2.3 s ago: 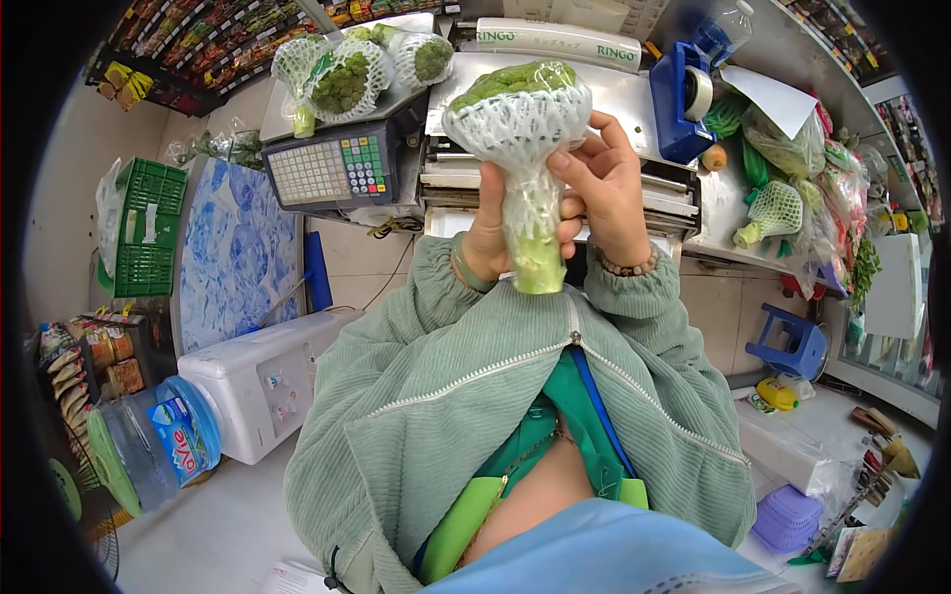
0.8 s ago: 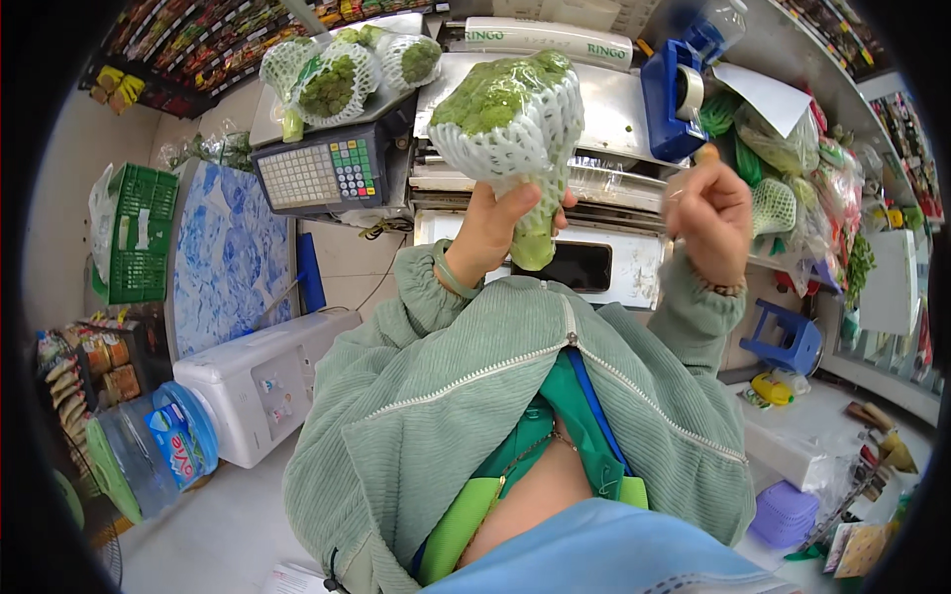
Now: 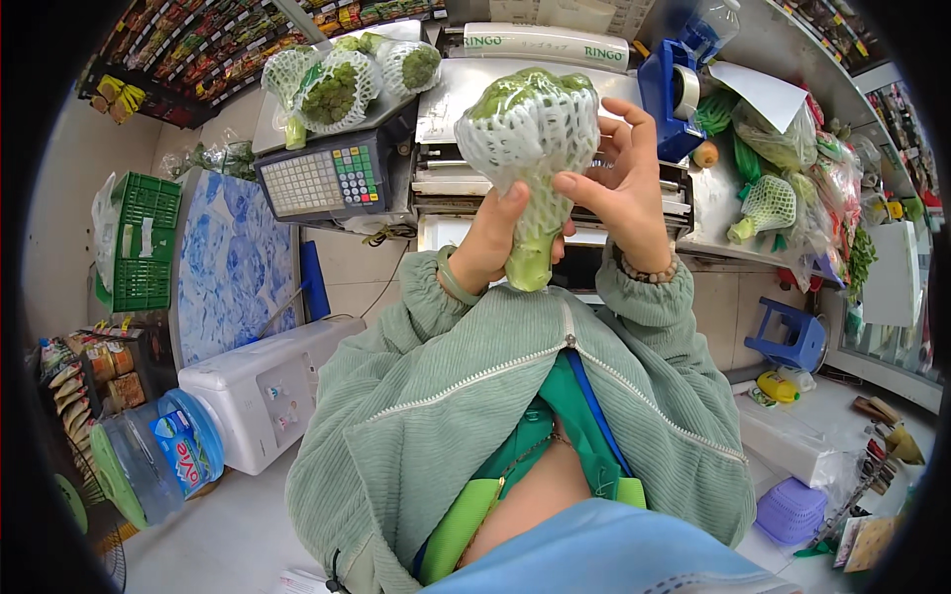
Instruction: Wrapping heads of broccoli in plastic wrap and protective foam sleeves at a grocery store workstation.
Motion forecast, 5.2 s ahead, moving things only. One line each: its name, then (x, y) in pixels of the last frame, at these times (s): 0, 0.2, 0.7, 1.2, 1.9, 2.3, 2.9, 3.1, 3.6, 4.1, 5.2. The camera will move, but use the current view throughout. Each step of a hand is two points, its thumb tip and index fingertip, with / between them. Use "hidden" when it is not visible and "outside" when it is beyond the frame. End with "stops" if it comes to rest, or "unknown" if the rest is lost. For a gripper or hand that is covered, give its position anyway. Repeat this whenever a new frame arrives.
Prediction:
film-wrapped broccoli in white foam net: (530, 151) (547, 163) (513, 148) (213, 118) (256, 119) (262, 114) stops
broccoli head in white foam net: (765, 206) (765, 206) (765, 206) (765, 206) (765, 206) (765, 206) (765, 206) (783, 205) (771, 214) (663, 129) (621, 96)
left hand: (522, 180)/(561, 182) (533, 188)/(570, 193) (525, 184)/(524, 164) (255, 115)/(240, 122) (287, 125)/(270, 131) (293, 125)/(286, 129) (273, 128)/(279, 136) (274, 125)/(280, 131) (258, 134)/(241, 150) (629, 104)/(615, 49) (590, 98)/(592, 32)
right hand: (558, 168)/(594, 115) (559, 155)/(599, 93) (577, 159)/(608, 106) (594, 174)/(598, 141) (561, 204)/(567, 170) (568, 212)/(571, 180) (678, 180)/(677, 164) (762, 186)/(778, 193) (747, 217)/(750, 221) (643, 154)/(656, 112) (624, 121)/(637, 61)

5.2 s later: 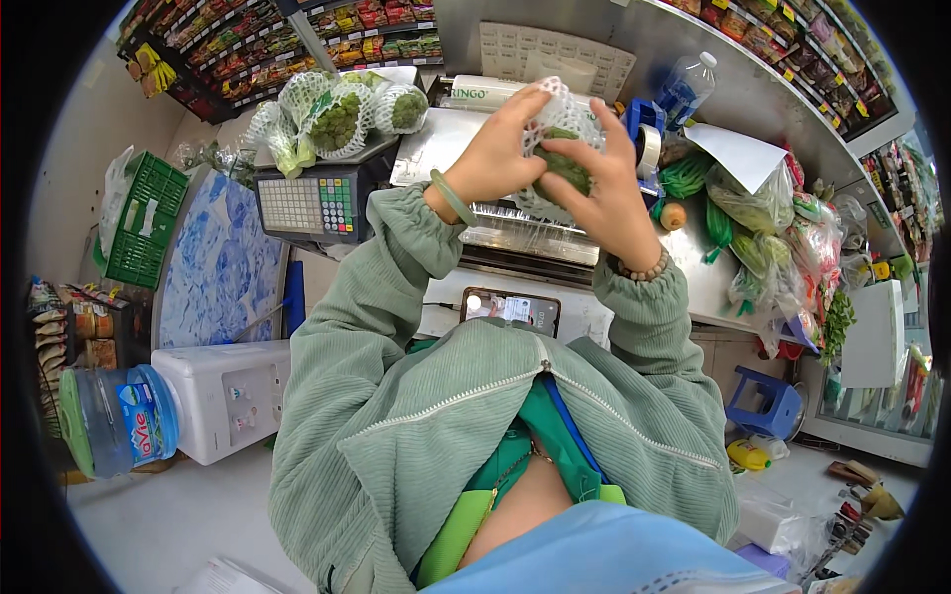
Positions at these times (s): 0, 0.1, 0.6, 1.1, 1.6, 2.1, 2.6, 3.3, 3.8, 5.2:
broccoli head in white foam net: (562, 153) (565, 153) (555, 202) (538, 175) (536, 171) (531, 173) (531, 194) (522, 162) (515, 173) (519, 157)
left hand: (534, 154)/(545, 91) (538, 164)/(556, 91) (502, 209)/(524, 124) (496, 183)/(484, 106) (489, 206)/(489, 117) (487, 210)/(475, 126) (485, 219)/(508, 140) (500, 172)/(501, 135) (485, 180)/(492, 143) (457, 183)/(476, 157)
right hand: (563, 178)/(576, 119) (557, 195)/(579, 121) (586, 257)/(599, 168) (591, 214)/(580, 155) (573, 210)/(584, 146) (574, 212)/(576, 144) (583, 196)/(566, 151) (534, 175)/(541, 115) (527, 179)/(547, 134) (561, 199)/(568, 166)

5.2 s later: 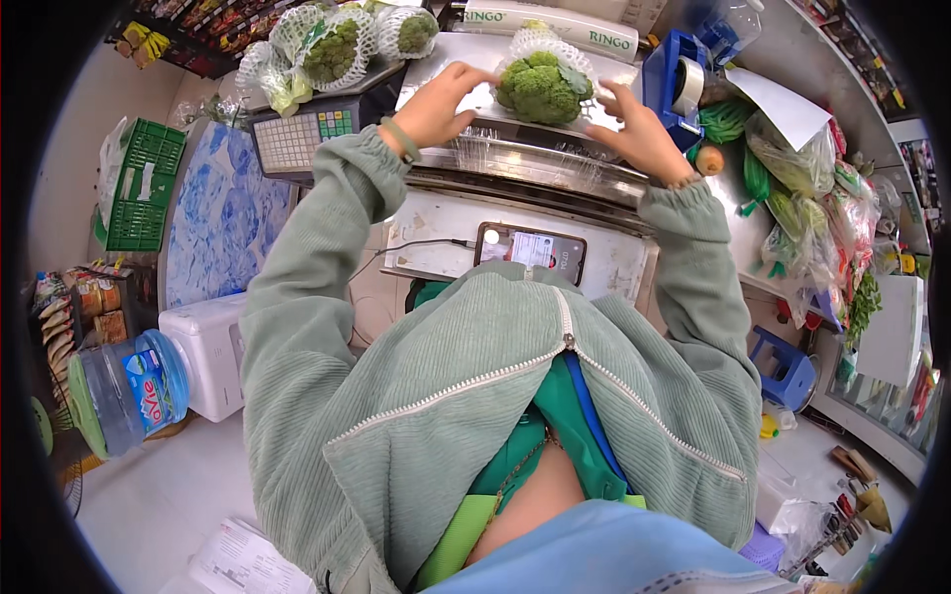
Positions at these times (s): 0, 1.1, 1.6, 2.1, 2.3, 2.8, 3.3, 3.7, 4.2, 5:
broccoli head in white foam net: (542, 80) (542, 80) (542, 78) (551, 133) (554, 269) (530, 200) (549, 212) (550, 212) (457, 181) (477, 186)
sheet of clear plastic wrap: (528, 157) (549, 43) (542, 80) (552, 132) (556, 247) (534, 199) (553, 215) (555, 218) (474, 184) (491, 198)
left hand: (472, 106)/(493, 78) (509, 14)/(507, 15) (527, 117)/(541, 60) (526, 198)/(521, 105) (520, 304)/(515, 192) (493, 153)/(510, 195) (473, 207)/(475, 229) (539, 278)/(526, 255) (497, 229)/(483, 194) (491, 227)/(490, 202)
right hand: (591, 127)/(598, 92) (623, 23)/(613, 25) (559, 121)/(557, 65) (575, 208)/(583, 120) (621, 272)/(579, 189) (574, 148)/(564, 154) (574, 214)/(584, 168) (576, 214)/(586, 169) (626, 230)/(618, 183) (553, 246)/(548, 255)

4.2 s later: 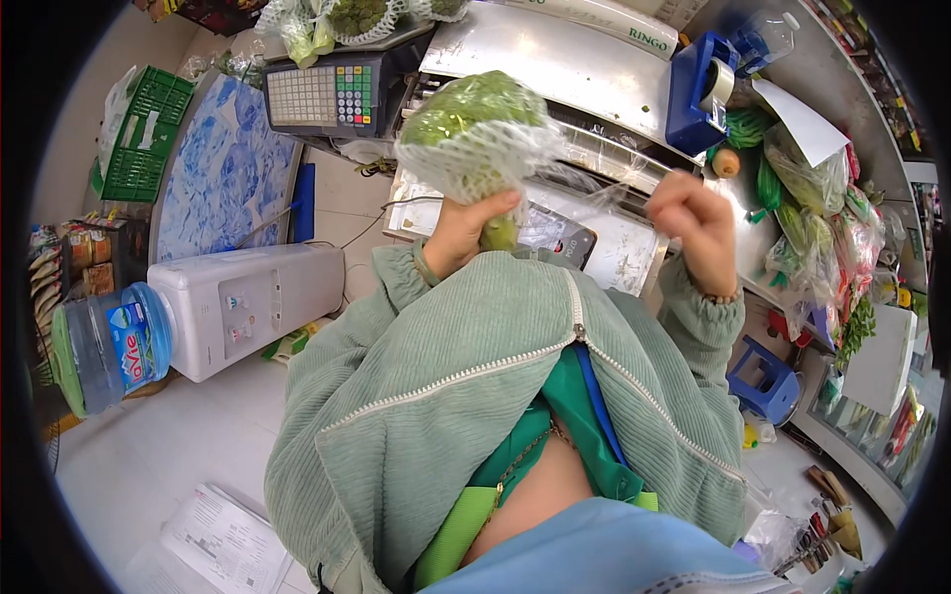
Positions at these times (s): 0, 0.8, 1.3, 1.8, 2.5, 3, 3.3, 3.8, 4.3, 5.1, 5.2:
broccoli head in white foam net: (478, 146) (498, 152) (518, 175) (591, 121) (610, 122) (380, 120) (342, 124) (396, 124) (410, 122) (407, 144) (406, 150)
sheet of clear plastic wrap: (498, 148) (509, 168) (521, 181) (595, 124) (611, 126) (384, 130) (358, 129) (404, 133) (417, 125) (407, 150) (402, 157)
left hand: (515, 198)/(503, 162) (509, 196)/(508, 172) (514, 239)/(523, 175) (572, 193)/(561, 126) (530, 214)/(557, 188) (463, 203)/(485, 144) (463, 205)/(471, 143) (469, 217)/(484, 145) (474, 211)/(481, 148) (464, 219)/(485, 186) (462, 218)/(483, 179)
right hand: (650, 213)/(646, 165) (566, 225)/(560, 234) (561, 173)/(540, 168) (579, 165)/(585, 130) (640, 165)/(610, 129) (824, 372)/(837, 285) (842, 395)/(851, 378) unknown

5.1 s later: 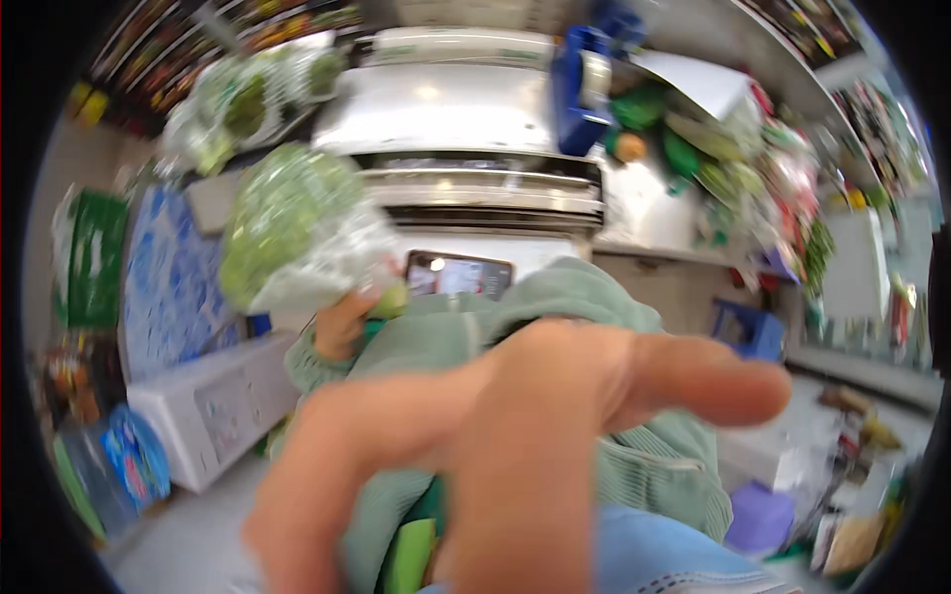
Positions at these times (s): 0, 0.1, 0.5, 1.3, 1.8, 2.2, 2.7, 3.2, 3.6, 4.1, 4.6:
broccoli head in white foam net: (305, 238) (301, 246) (325, 236) (312, 227) (323, 209) (319, 223) (388, 280) (337, 267) (281, 203) (325, 207) (303, 226)
sheet of clear plastic wrap: (309, 241) (305, 249) (329, 240) (314, 231) (327, 211) (321, 222) (386, 261) (342, 255) (281, 203) (325, 207) (313, 222)
left hand: (374, 290)/(389, 252) (371, 291)/(385, 247) (395, 280)/(387, 213) (452, 215)/(463, 199) (384, 261)/(387, 228) (335, 244)/(356, 217) (312, 267)/(334, 233) (334, 290)/(330, 243) (350, 219)/(332, 180) (321, 253)/(354, 192) (350, 279)/(333, 215)
right hand: (785, 498)/(779, 515) (761, 529)/(751, 548) (642, 560)/(618, 586) (415, 435)/(410, 482) (578, 409)/(549, 398) (383, 207)/(391, 201) (441, 134)/(442, 151) (351, 218)/(346, 190) (355, 241)/(333, 187) (390, 222)/(376, 272) (377, 174)/(368, 152)

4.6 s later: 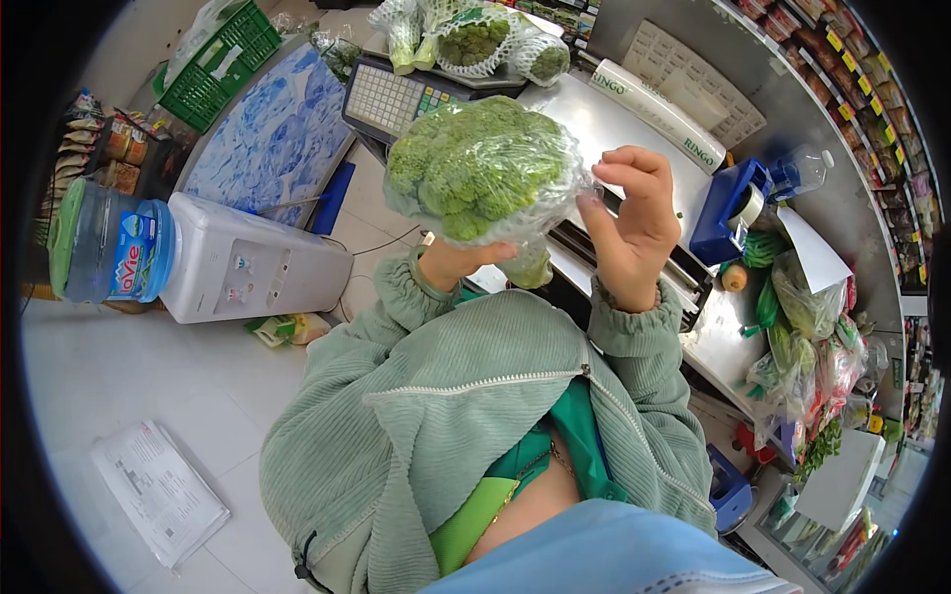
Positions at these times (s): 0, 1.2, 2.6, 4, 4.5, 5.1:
broccoli head in white foam net: (486, 175) (517, 180) (500, 167) (578, 177) (583, 181) (571, 192)
sheet of clear plastic wrap: (498, 178) (517, 180) (504, 171) (578, 177) (583, 181) (571, 192)
left hand: (500, 245)/(514, 184) (521, 208)/(549, 198) (530, 196)/(543, 169) (594, 239)/(601, 198) (592, 248)/(569, 182) (578, 259)/(593, 215)
right hand: (602, 186)/(612, 167) (537, 268)/(541, 260) (551, 242)/(554, 241) (727, 280)/(715, 287) (585, 246)/(597, 255) (575, 248)/(586, 251)

